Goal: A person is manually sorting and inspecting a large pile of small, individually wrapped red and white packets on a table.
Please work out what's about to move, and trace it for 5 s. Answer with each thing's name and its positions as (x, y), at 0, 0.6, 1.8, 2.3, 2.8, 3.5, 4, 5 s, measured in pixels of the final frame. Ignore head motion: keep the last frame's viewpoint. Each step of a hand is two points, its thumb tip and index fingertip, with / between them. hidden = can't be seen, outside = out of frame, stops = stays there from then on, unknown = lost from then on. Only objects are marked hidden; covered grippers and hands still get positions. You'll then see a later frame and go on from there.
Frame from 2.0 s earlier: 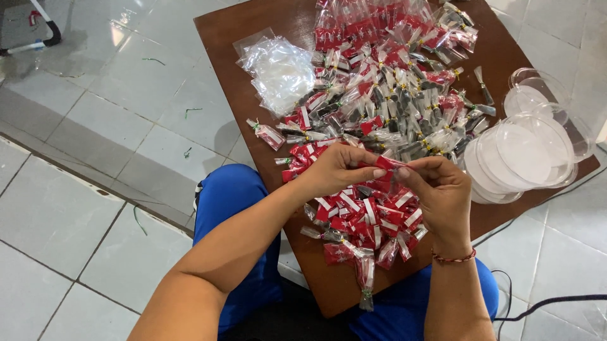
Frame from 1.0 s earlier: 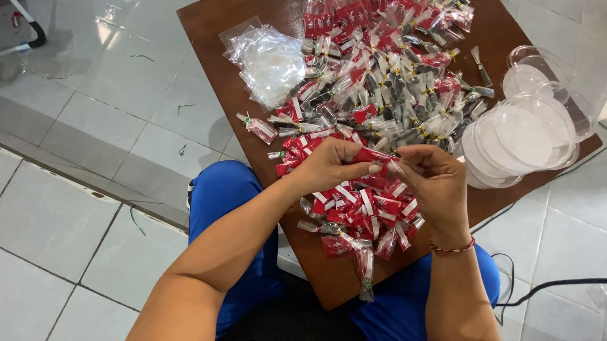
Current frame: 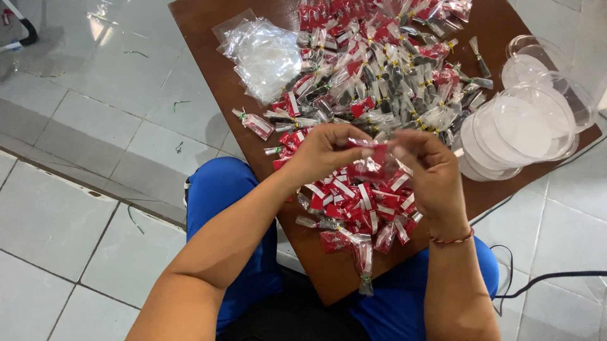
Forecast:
clear bag with red packet: (372, 159) (377, 150) (373, 166) (375, 152) (344, 5) outside hidden hidden
left hand: (368, 156)/(372, 144) (371, 154)/(372, 138) (374, 155)/(378, 147) (354, 145)/(359, 137) (332, 10)/(333, 6) outside (275, 12)/(258, 2) (271, 79)/(253, 71)
right hand: (397, 148)/(396, 136) (388, 151)/(391, 145) (384, 159)/(385, 153) (398, 150)/(399, 141) (402, 151)/(397, 145) (405, 149)/(399, 142) (403, 149)/(398, 143) (398, 148)/(394, 142)

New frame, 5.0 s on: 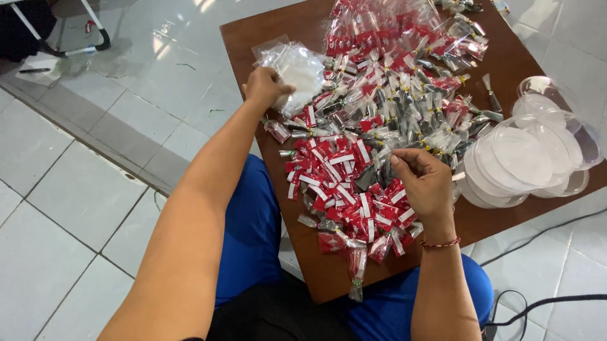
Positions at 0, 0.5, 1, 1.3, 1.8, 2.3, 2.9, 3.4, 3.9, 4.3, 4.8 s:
small empty clear plastic bag: (283, 76) (280, 55) (378, 169) (377, 169) (372, 166) (368, 168) (375, 168) (371, 162) (371, 169) (378, 162) (373, 158)
left hand: (294, 91)/(279, 84) (289, 55)/(285, 54) (376, 188)/(373, 178) (379, 176)/(378, 165) (374, 155)/(375, 153) (365, 150)/(367, 168) (364, 152)/(363, 173) (368, 153)/(371, 165) (368, 162)/(373, 163) (367, 171)/(370, 170) (366, 150)/(371, 147)
right hand: (394, 156)/(392, 151) (394, 157)/(392, 151) (370, 166)/(381, 152) (377, 157)/(381, 172) (379, 160)/(381, 159) (381, 169)/(377, 176) (394, 164)/(390, 171) (373, 172)/(377, 177) (373, 171)/(377, 177) (393, 157)/(395, 167) (387, 157)/(397, 140)

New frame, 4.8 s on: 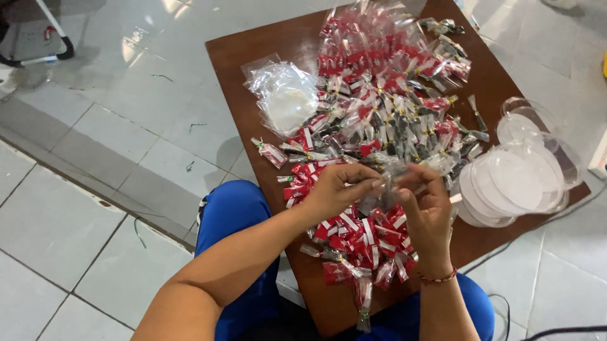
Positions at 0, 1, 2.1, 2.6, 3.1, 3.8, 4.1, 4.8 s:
left hand: (377, 180)/(382, 177) (378, 179)/(371, 198) (377, 180)/(372, 197) (379, 181)/(372, 194) (380, 183)/(381, 187) (382, 188)/(385, 188) (419, 212)/(438, 202) (398, 323)/(416, 295)
right hand: (400, 189)/(407, 169) (381, 199)/(381, 203) (385, 206)/(386, 207) (397, 193)/(416, 170) (393, 189)/(391, 190) (396, 183)/(395, 185) (410, 181)/(409, 185) (407, 181)/(404, 182)

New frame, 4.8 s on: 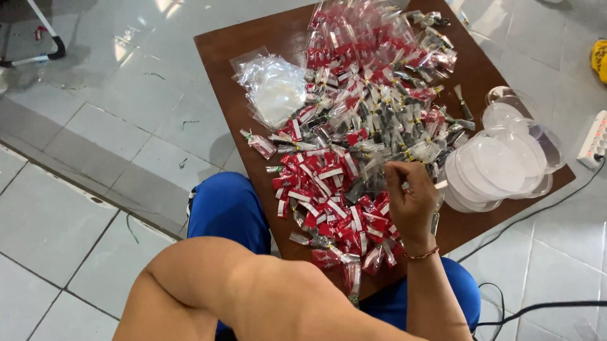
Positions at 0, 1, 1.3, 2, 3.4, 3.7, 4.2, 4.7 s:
small empty clear plastic bag: (377, 178) (377, 178) (359, 175) (363, 184) (362, 187) (361, 187) (359, 180) (354, 184)
left hand: (375, 294)/(391, 266) (362, 185)/(365, 192) (348, 168)/(354, 164) (361, 178)/(367, 171) (361, 182)/(366, 181) (360, 185)/(366, 183) (356, 177)/(363, 178) (357, 170)/(360, 170)
right hand: (389, 164)/(386, 166) (390, 164)/(388, 166) (363, 185)/(362, 184) (370, 177)/(372, 176) (369, 178)/(373, 184) (365, 179)/(373, 188) (368, 174)/(362, 166) (359, 181)/(360, 170)

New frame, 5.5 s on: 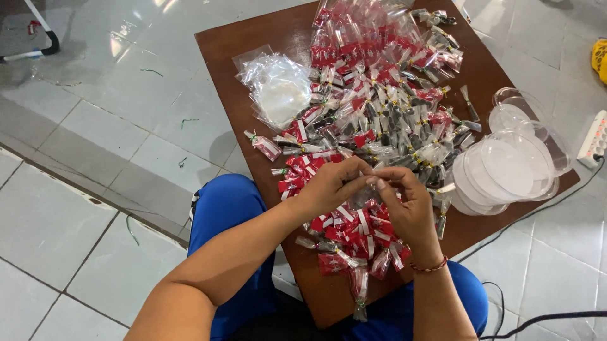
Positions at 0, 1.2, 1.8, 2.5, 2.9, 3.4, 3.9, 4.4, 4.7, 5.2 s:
small empty clear plastic bag: (365, 190) (368, 186) (369, 183) (373, 186) (372, 189) (372, 185) (372, 184) (373, 182) (375, 180) (369, 176)
left hand: (369, 181)/(369, 177) (362, 172)/(367, 169) (362, 176)/(365, 173) (369, 177)/(374, 171) (373, 181)/(374, 179) (368, 168)/(369, 165) (373, 186)/(377, 170) (368, 182)/(378, 169) (368, 184)/(378, 168) (368, 191)/(368, 184)

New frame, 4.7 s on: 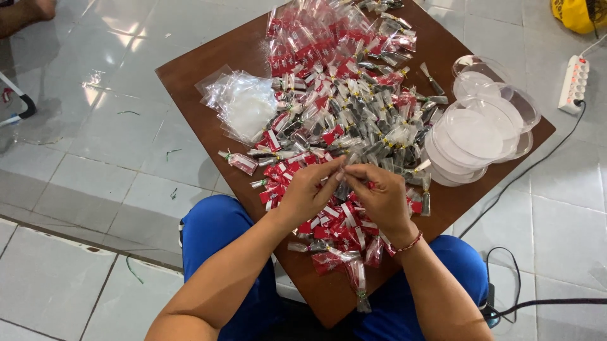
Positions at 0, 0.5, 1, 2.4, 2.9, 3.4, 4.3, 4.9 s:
left hand: (341, 177)/(347, 160) (342, 184)/(340, 178) (331, 169)/(335, 165) (334, 173)/(333, 170) (333, 170)/(331, 168) (332, 171)/(331, 169) (333, 171)/(340, 160) (334, 177)/(345, 166)
right hand: (341, 174)/(340, 168) (346, 177)/(346, 169) (348, 174)/(350, 163) (342, 174)/(343, 172) (342, 174)/(341, 171) (345, 171)/(349, 167) (337, 179)/(335, 175) (337, 192)/(330, 181)

